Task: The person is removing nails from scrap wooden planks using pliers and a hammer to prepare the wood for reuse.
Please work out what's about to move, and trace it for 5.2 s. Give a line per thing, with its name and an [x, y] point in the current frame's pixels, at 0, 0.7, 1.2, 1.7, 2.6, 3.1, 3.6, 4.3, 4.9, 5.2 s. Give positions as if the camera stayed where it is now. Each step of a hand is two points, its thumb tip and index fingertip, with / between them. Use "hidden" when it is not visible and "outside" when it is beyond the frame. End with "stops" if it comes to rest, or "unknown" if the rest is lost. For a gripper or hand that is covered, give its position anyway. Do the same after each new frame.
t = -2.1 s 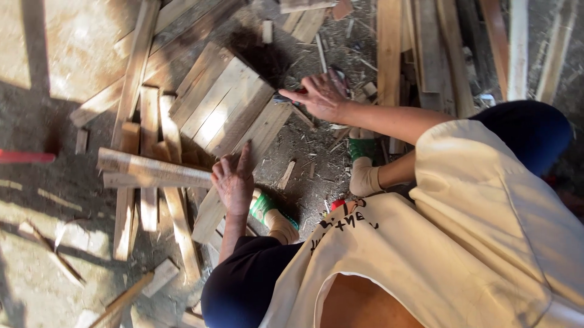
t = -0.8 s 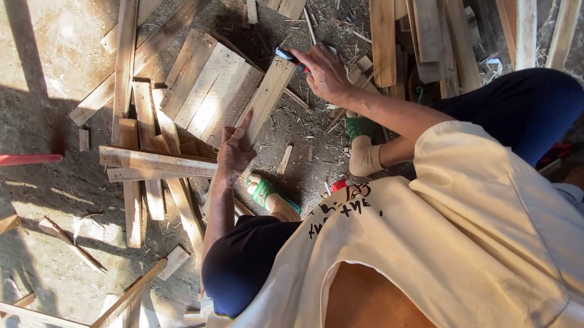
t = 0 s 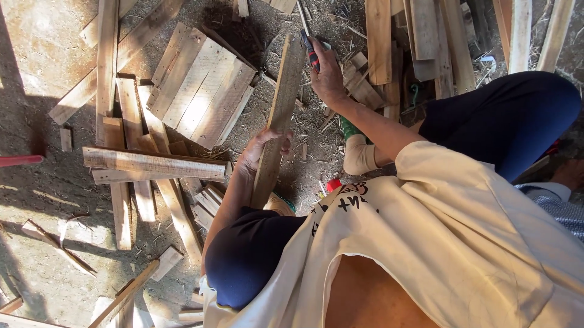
pale wooden plank: [278, 120] [288, 121] [265, 121] [256, 111] [241, 131] [236, 129] [246, 136] [246, 138] [249, 137] [253, 139]
red-handled pliers: [311, 53] [332, 42] [353, 15] [331, 17] [263, 59] [266, 63] [260, 74] [260, 68] stops
left hand: [280, 137]/[288, 122] [288, 135]/[293, 113] [270, 134]/[272, 117] [259, 132]/[268, 115] [252, 151]/[234, 123] [249, 147]/[231, 123] [242, 135]/[251, 128] [242, 135]/[255, 133] [246, 135]/[258, 131] [248, 135]/[256, 131]
right hand: [317, 69]/[311, 39] [330, 55]/[336, 28] [359, 28]/[355, 12] [333, 21]/[327, 0] [255, 73]/[249, 53] [261, 76]/[256, 51] [261, 80]/[255, 70] [261, 73]/[261, 69] [258, 72]/[260, 70] [258, 67]/[262, 67]

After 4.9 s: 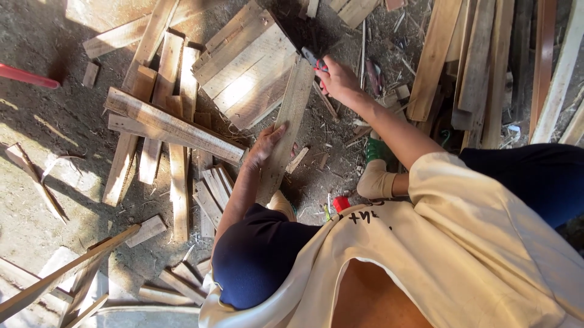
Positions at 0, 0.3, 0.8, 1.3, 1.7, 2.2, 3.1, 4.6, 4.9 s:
red-handled pliers: [319, 67] [323, 65] [319, 70] [318, 74] [326, 63] [329, 61] [320, 66] [331, 64] [332, 55]
left hand: [285, 126]/[294, 126] [286, 127]/[291, 124] [296, 122]/[300, 126] [297, 125]/[300, 126] [295, 128]/[297, 129] [299, 125]/[302, 129] [291, 126]/[297, 123] stops
right hand: [318, 70]/[320, 69] [319, 66]/[323, 67] [316, 67]/[319, 66] [316, 70]/[319, 73] [319, 65]/[322, 68] [321, 65]/[323, 65] [317, 68]/[323, 63] [346, 61]/[325, 52] [342, 63]/[319, 45]

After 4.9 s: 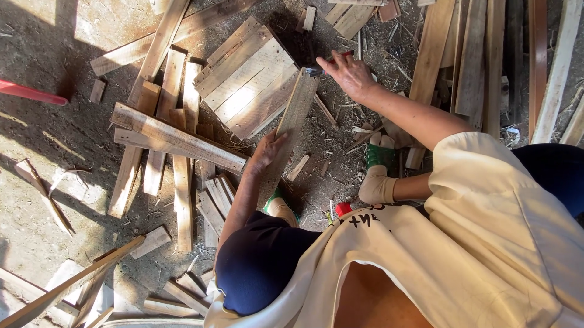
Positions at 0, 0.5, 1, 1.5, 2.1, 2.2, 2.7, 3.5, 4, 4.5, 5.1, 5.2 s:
pale wooden plank: [287, 135] [288, 137] [288, 136] [285, 136] [276, 117] [272, 115] [271, 115] [275, 132] [281, 136] [282, 138] stops
red-handled pliers: [330, 64] [325, 70] [326, 84] [320, 102] [309, 103] [296, 114] [299, 120] [328, 61] [325, 74] stops
left hand: [289, 136]/[294, 129] [288, 135]/[294, 128] [291, 136]/[296, 130] [297, 137]/[298, 136] [286, 121]/[279, 109] [285, 122]/[276, 108] [283, 127]/[280, 120] [275, 135]/[283, 138] [279, 143]/[288, 138] [282, 144]/[290, 140] stops
right hand: [340, 72]/[317, 55] [339, 71]/[311, 59] [327, 87]/[318, 69] [323, 101]/[321, 93] [319, 104]/[311, 97] [306, 116]/[300, 111] [306, 127]/[299, 120] [328, 81]/[321, 64] [334, 72]/[330, 70] [333, 70]/[333, 70] [330, 81]/[337, 76] [329, 81]/[338, 75]

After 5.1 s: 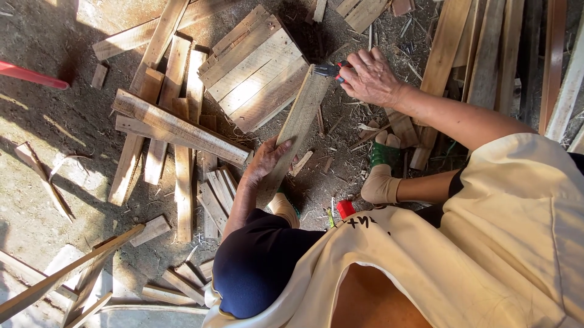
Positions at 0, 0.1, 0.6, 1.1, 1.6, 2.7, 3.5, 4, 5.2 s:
pale wooden plank: [292, 134] [293, 134] [289, 131] [290, 133] [288, 131] [281, 135] [285, 134] [276, 138] [282, 146]
red-handled pliers: [339, 71] [339, 71] [335, 63] [335, 65] [327, 58] [332, 66] [333, 83] [333, 76] [331, 84]
left hand: [289, 143]/[296, 139] [289, 143]/[297, 138] [287, 141]/[294, 136] [286, 143]/[294, 135] [275, 136]/[292, 139] [270, 139]/[285, 136] [269, 143]/[283, 147] [266, 144]/[279, 135] [272, 149]/[287, 147]
right hand: [342, 76]/[351, 71] [342, 76]/[352, 70] [344, 66]/[349, 59] [350, 64]/[347, 61] [348, 52]/[337, 55] [345, 64]/[342, 59] [339, 96]/[334, 86] [335, 90]/[329, 82] [334, 92]/[342, 81]

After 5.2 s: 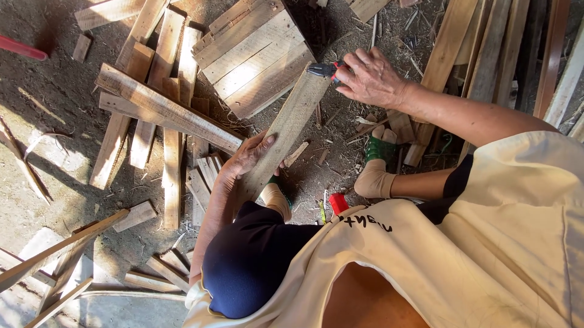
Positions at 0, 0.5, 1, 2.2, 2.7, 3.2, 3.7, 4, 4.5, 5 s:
pale wooden plank: [281, 135] [278, 136] [268, 134] [287, 133] stops
red-handled pliers: [335, 72] [333, 65] [328, 55] [329, 83] [332, 78] [329, 74] [327, 73] [325, 76] [330, 71] [326, 75]
left hand: [271, 138]/[286, 136] [264, 137]/[280, 141] [252, 129]/[269, 149] [282, 131]/[291, 131] stops
right hand: [337, 81]/[346, 69] [347, 56]/[342, 57] [347, 48]/[340, 50] [327, 89]/[332, 81] [331, 83]/[333, 74] [329, 80]/[333, 73] [329, 76]/[332, 70] stops

